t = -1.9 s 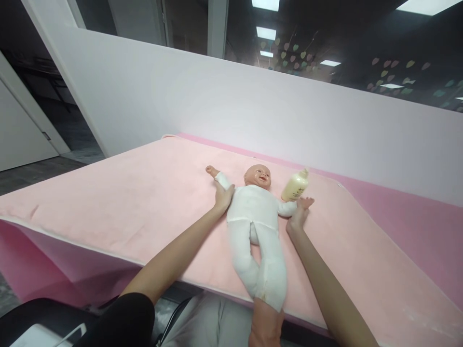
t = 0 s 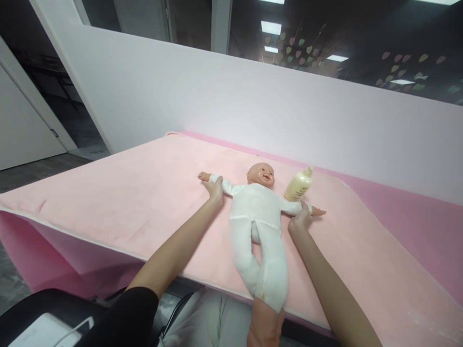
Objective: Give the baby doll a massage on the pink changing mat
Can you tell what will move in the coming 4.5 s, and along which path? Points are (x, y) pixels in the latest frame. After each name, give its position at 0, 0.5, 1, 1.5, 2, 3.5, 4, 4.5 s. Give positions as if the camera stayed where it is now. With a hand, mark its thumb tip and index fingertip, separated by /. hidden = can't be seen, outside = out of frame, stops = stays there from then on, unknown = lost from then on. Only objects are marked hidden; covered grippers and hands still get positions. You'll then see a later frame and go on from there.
left hand: (220, 177)/(205, 174) (231, 184)/(226, 164) (237, 191)/(252, 182) (237, 193)/(250, 177) (237, 191)/(248, 175) unknown

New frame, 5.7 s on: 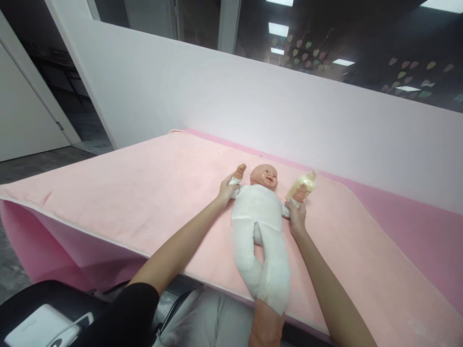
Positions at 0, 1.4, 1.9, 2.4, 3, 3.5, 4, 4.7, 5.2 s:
left hand: (241, 186)/(241, 174) (231, 180)/(226, 176) (234, 182)/(231, 178) (242, 192)/(249, 179) (242, 192)/(251, 179) (242, 192)/(251, 179) (242, 192)/(250, 178) (241, 191)/(247, 177) (241, 187)/(241, 174)
right hand: (287, 202)/(292, 199) (299, 200)/(321, 201) (293, 200)/(306, 196) (281, 205)/(280, 196) (280, 204)/(282, 198) (280, 203)/(282, 199) (280, 203)/(283, 197) (284, 202)/(288, 200) (286, 201)/(291, 200)

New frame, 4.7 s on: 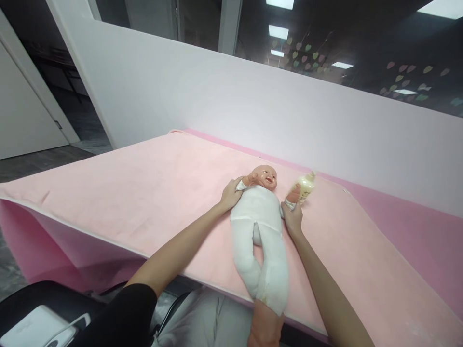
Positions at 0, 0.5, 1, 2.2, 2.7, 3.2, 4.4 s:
left hand: (241, 191)/(247, 177) (240, 188)/(241, 175) (235, 182)/(232, 179) (232, 180)/(228, 178) (234, 182)/(230, 179) (241, 193)/(250, 181) (244, 189)/(244, 177)
right hand: (283, 203)/(287, 201) (285, 202)/(290, 200) (286, 202)/(291, 200) (298, 200)/(317, 200) (291, 201)/(300, 197) (287, 201)/(292, 199) (283, 202)/(287, 201)

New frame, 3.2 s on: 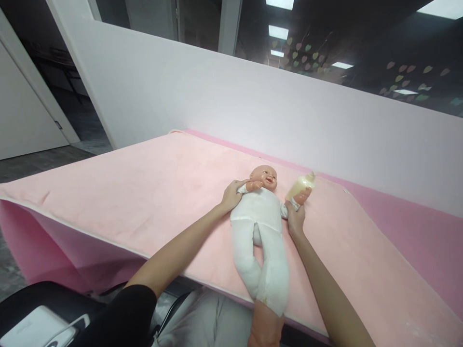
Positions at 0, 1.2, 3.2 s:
left hand: (241, 193)/(250, 181) (244, 189)/(245, 178) (233, 182)/(230, 178)
right hand: (287, 201)/(292, 199) (284, 203)/(287, 201) (294, 199)/(306, 195)

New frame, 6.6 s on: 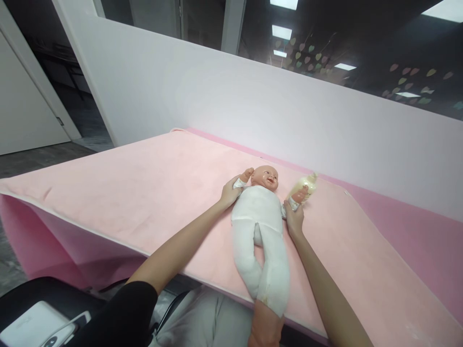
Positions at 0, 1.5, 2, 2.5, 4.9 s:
left hand: (244, 189)/(246, 178) (238, 184)/(235, 180) unknown
right hand: (286, 201)/(289, 202) (288, 200)/(289, 202) (291, 201)/(295, 201) (299, 202)/(312, 202) (295, 201)/(305, 197)

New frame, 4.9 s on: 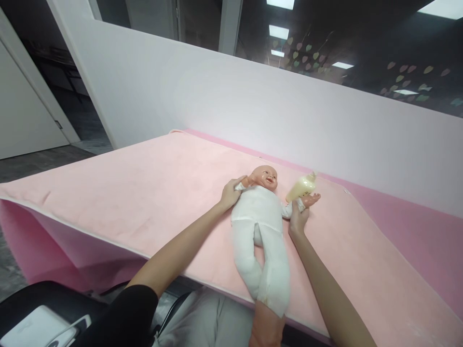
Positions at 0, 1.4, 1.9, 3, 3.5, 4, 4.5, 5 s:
left hand: (240, 191)/(248, 177) (201, 175)/(190, 168) (264, 213)/(268, 215) (247, 240)/(247, 227) (248, 191)/(240, 183) (243, 191)/(243, 184) (254, 208)/(252, 194) (266, 207)/(263, 191)
right hand: (294, 201)/(305, 196) (286, 203)/(288, 202) (285, 203)/(289, 202) (283, 201)/(286, 198) (280, 207)/(278, 197) (286, 201)/(290, 199) (288, 201)/(291, 200) (281, 209)/(278, 198)

